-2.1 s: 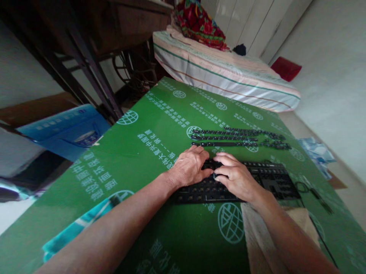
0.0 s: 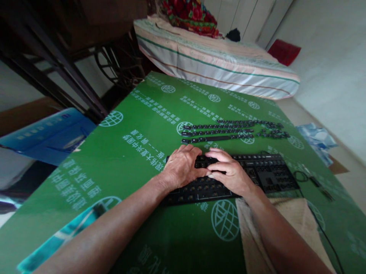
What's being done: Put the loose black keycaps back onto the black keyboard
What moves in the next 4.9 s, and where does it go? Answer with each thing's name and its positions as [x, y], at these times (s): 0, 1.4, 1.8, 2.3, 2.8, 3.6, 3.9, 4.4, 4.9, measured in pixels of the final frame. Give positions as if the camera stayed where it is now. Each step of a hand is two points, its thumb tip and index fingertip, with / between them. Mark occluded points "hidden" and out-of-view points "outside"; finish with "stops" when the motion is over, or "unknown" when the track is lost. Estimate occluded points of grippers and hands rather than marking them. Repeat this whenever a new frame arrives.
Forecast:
left hand: [208, 171]/[201, 157] [208, 170]/[201, 157] [207, 170]/[201, 155] [206, 169]/[201, 154] [207, 169]/[200, 156] [202, 169]/[200, 156] [201, 169]/[200, 157] [199, 169]/[201, 159] [193, 165]/[199, 159]
right hand: [209, 173]/[205, 174] [210, 174]/[206, 175] [209, 172]/[206, 175] [210, 171]/[206, 174] [220, 162]/[216, 162] [224, 162]/[221, 162] [221, 176]/[216, 183] [215, 180]/[212, 187] [221, 175]/[216, 184]

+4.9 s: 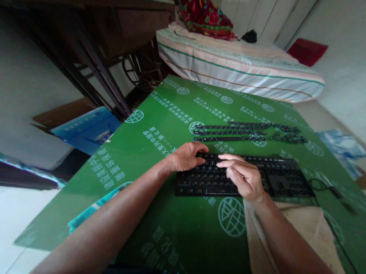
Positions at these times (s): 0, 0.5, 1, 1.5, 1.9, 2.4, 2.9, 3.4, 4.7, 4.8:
right hand: [229, 171]/[224, 179] [230, 171]/[225, 178] [229, 173]/[222, 180] [225, 174]/[219, 180] [225, 174]/[219, 180] [218, 177]/[212, 181] [223, 175]/[217, 179] [223, 173]/[219, 179] [233, 120]/[231, 122] [231, 121]/[228, 121]

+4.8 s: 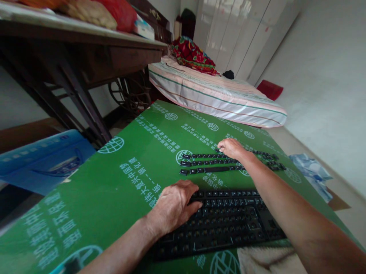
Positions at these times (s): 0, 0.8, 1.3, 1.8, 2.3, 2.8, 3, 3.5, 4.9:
black keycap: [218, 151] [216, 150] [216, 150] [215, 149] [218, 177] [216, 211] stops
left hand: [199, 203]/[198, 195] [199, 204]/[198, 195] [200, 204]/[198, 195] [200, 204]/[199, 194] [201, 203]/[199, 192] [202, 202]/[201, 193] [202, 204]/[201, 192] [203, 203]/[202, 194] [214, 208]/[208, 193]
right hand: [221, 151]/[218, 151] [219, 153]/[218, 153] [218, 153]/[217, 152] [218, 152]/[216, 152] [220, 180]/[217, 181] [219, 213]/[216, 214] stops

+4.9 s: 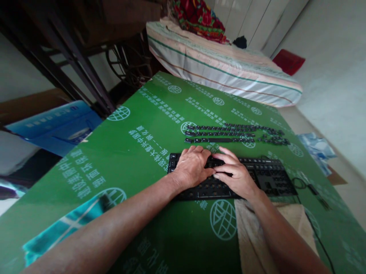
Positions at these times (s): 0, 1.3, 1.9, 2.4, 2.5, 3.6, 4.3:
left hand: [213, 169]/[209, 158] [215, 170]/[208, 158] [209, 161]/[206, 155] [206, 162]/[206, 156] stops
right hand: [216, 173]/[213, 173] [230, 164]/[227, 162] [232, 163]/[230, 160] [231, 162]/[228, 160] [231, 162]/[228, 160] [229, 161]/[226, 160] [228, 161]/[225, 160]

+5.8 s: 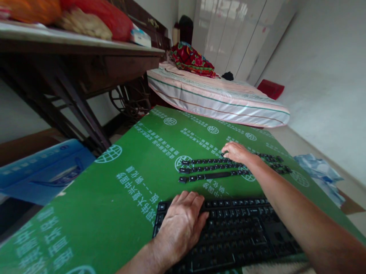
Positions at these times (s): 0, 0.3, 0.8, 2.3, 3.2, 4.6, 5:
black keycap: [222, 155] [221, 154] [223, 152] [221, 235] [221, 231] hidden hidden
left hand: [204, 213]/[205, 205] [204, 213]/[205, 204] [205, 213]/[205, 204] [210, 213]/[206, 203] [217, 221]/[214, 209] [208, 212]/[212, 202] [205, 206]/[207, 199]
right hand: [225, 157]/[221, 154] [224, 157]/[221, 155] [223, 153]/[222, 153] [225, 226]/[221, 225] [227, 228]/[219, 221] [228, 240]/[222, 226] [227, 241]/[223, 226]

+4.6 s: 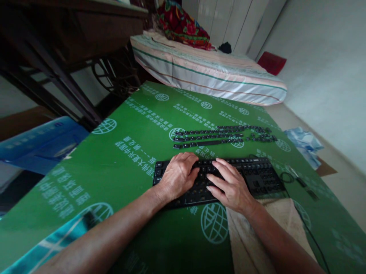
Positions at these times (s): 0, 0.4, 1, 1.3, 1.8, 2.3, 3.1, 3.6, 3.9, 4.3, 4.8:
right hand: [211, 187]/[207, 178] [210, 188]/[208, 178] [217, 181]/[216, 166] [224, 175]/[221, 162] [228, 171]/[223, 161] [229, 170]/[224, 160] stops

